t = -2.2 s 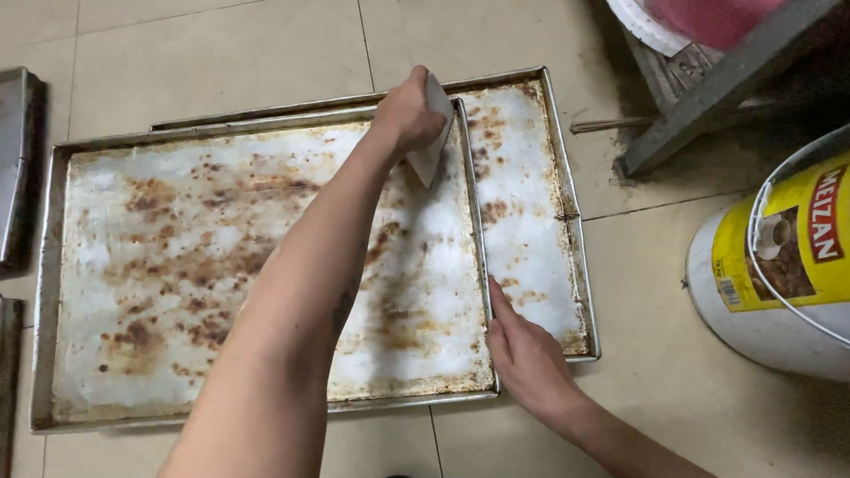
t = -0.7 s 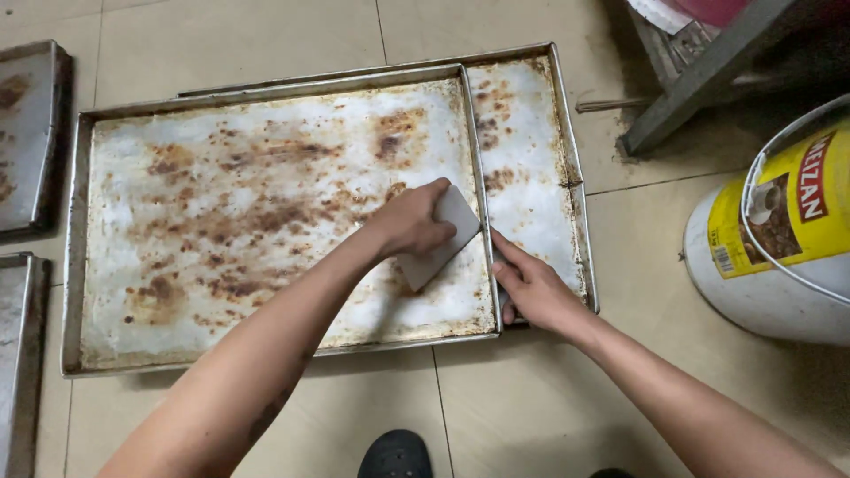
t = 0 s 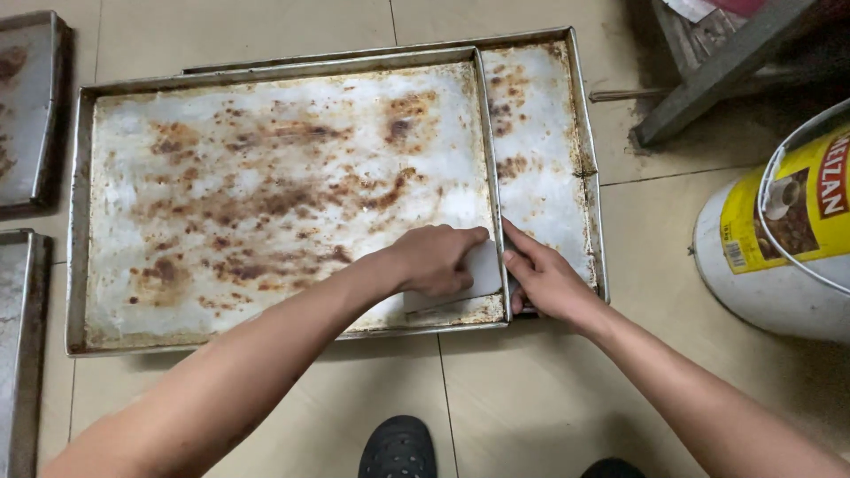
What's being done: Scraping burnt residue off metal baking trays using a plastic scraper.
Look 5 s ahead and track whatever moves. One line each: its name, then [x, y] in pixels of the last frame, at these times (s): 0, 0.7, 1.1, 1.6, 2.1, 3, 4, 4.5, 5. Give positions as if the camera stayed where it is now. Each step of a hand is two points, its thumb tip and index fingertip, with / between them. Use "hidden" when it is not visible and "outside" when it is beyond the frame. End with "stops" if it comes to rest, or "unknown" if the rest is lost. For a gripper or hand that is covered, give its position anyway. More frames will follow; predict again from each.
white plastic scraper: [467, 281] [451, 293] [472, 251] outside outside [332, 168] [177, 410] [190, 400] [201, 392]
metal baking tray with brown streaks: [290, 202] [286, 204] [292, 195] [292, 195] [292, 195] [292, 195] [20, 101] outside outside
left hand: [465, 279]/[476, 248] [453, 293]/[480, 285] [483, 242]/[508, 225] outside outside [329, 135]/[335, 120] [160, 412]/[141, 420] unknown
right hand: [503, 257]/[499, 221] [503, 254]/[498, 215] [553, 253]/[538, 243] [685, 279]/[658, 269] [653, 275]/[624, 268] [527, 254]/[522, 236] [212, 87]/[221, 114] [38, 129]/[58, 126] outside

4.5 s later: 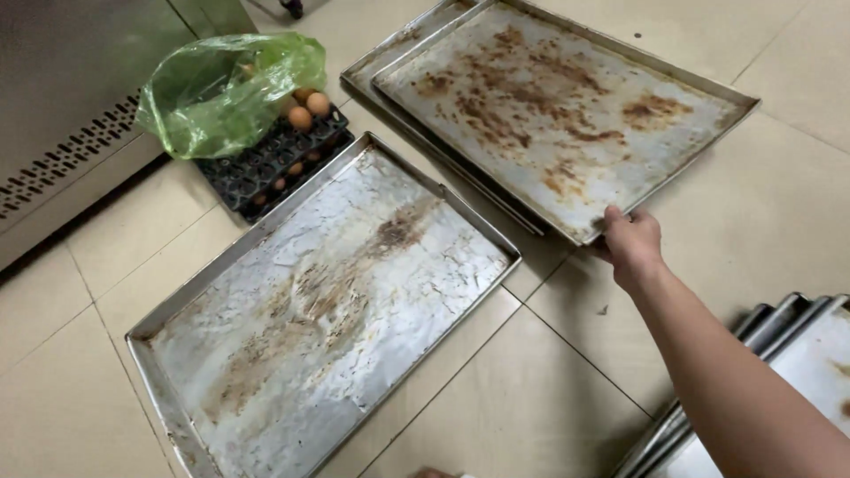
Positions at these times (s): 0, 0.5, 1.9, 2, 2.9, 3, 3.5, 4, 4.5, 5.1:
white plastic scraper: outside [464, 475] outside outside outside outside outside [722, 429] outside outside
metal baking tray with brown streaks: [558, 109] [511, 98] stops
metal baking tray with brown spots: [817, 372] [817, 372] outside outside outside outside outside outside outside outside
right hand: [609, 208]/[610, 206] [689, 243]/[681, 221] outside outside outside outside outside outside outside outside

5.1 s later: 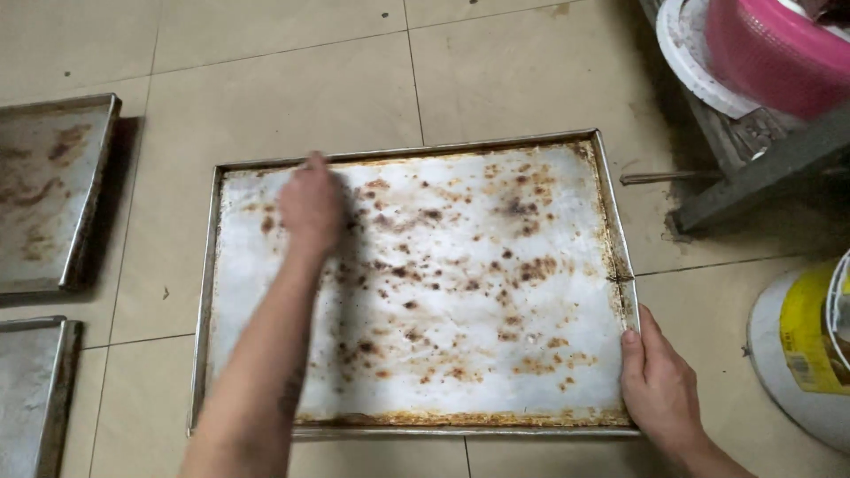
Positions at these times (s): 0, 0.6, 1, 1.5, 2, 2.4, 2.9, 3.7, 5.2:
white plastic scraper: [332, 193] [357, 186] [562, 162] [596, 396] [553, 324] [344, 351] [549, 354] [469, 345] [483, 352]
left hand: [335, 181]/[324, 170] [365, 191]/[358, 168] [539, 167]/[549, 156] [574, 389]/[591, 370] [526, 340]/[541, 310] [357, 350]/[338, 313] [545, 364]/[524, 326] [473, 347]/[447, 314] [484, 347]/[455, 314]
right hand: [630, 333]/[641, 305] [629, 335]/[632, 310] [636, 336]/[634, 315] [640, 339]/[634, 318] [633, 331]/[629, 328] [622, 342]/[621, 339] [620, 356]/[612, 368] stops

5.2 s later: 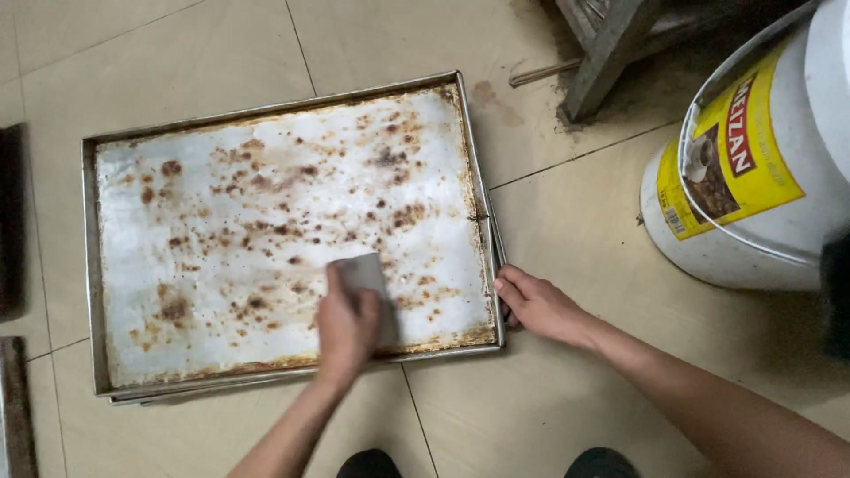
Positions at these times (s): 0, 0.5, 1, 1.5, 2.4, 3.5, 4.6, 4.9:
white plastic scraper: [367, 295] [460, 279] [430, 264] [465, 243] [465, 280] [438, 243] [422, 129] [428, 131]
left hand: [365, 289]/[339, 263] [455, 267]/[432, 240] [425, 255]/[403, 221] [463, 262]/[462, 229] [461, 296]/[463, 261] [444, 237]/[445, 207] [437, 116]/[435, 78] [443, 118]/[448, 86]
right hand: [496, 282]/[497, 292] [497, 282]/[496, 294] [494, 283]/[494, 295] [493, 282]/[495, 292] [493, 280]/[496, 291] [493, 281]/[495, 291] [496, 286]/[498, 237] [494, 285]/[497, 238]

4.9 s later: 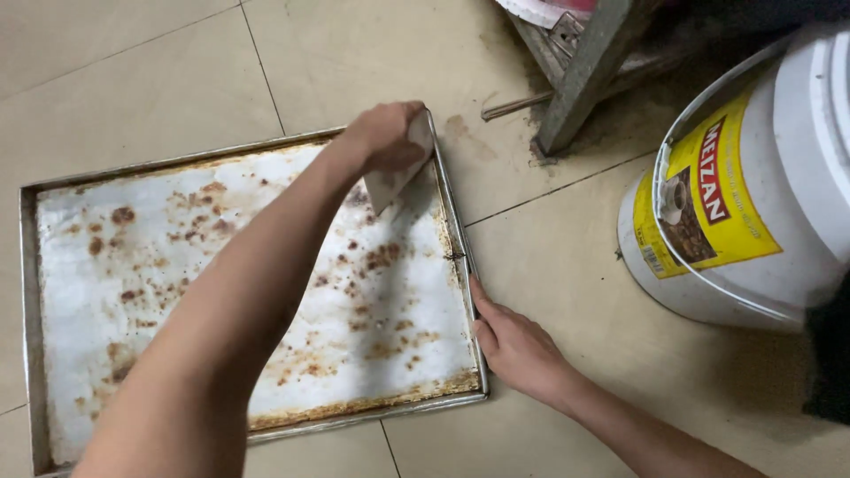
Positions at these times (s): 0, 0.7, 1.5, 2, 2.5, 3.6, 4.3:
white plastic scraper: [402, 165] [399, 286] [449, 297] [450, 322] [543, 246] outside hidden
metal baking tray with brown spots: [250, 289] [251, 305] [249, 302] [256, 302] [418, 322] stops
left hand: [417, 152]/[421, 119] [414, 274]/[415, 236] [450, 313]/[442, 282] [446, 306]/[432, 281] [533, 227]/[535, 190] outside unknown
right hand: [477, 324]/[478, 273] [481, 326]/[478, 272] [480, 318]/[484, 309] [486, 319]/[485, 313] [680, 385]/[687, 344] outside outside

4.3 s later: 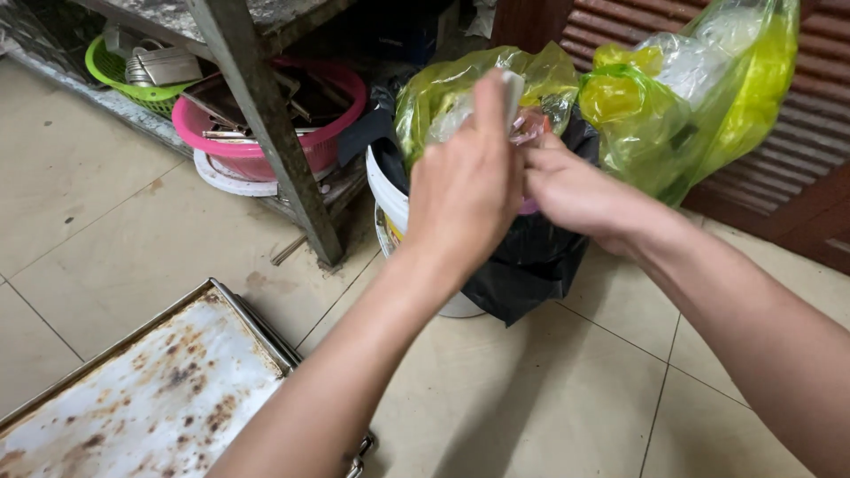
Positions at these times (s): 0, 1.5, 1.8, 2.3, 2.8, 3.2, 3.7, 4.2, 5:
white plastic scraper: [510, 104] [51, 453] outside outside outside outside outside outside outside
metal baking tray with brown spots: [159, 405] [159, 405] outside outside outside outside outside stops
metal baking tray with dark burnt patches: hidden hidden hidden [203, 441] [203, 441] [203, 441] [203, 441] [203, 441] [142, 426]
left hand: [493, 142]/[476, 67] [22, 454]/outside outside outside outside outside outside outside outside
right hand: [516, 179]/[490, 167] [303, 200]/[337, 194] [314, 402]/[345, 383] [305, 400]/[312, 402] outside outside outside [286, 385]/[299, 365] [176, 392]/[185, 381]

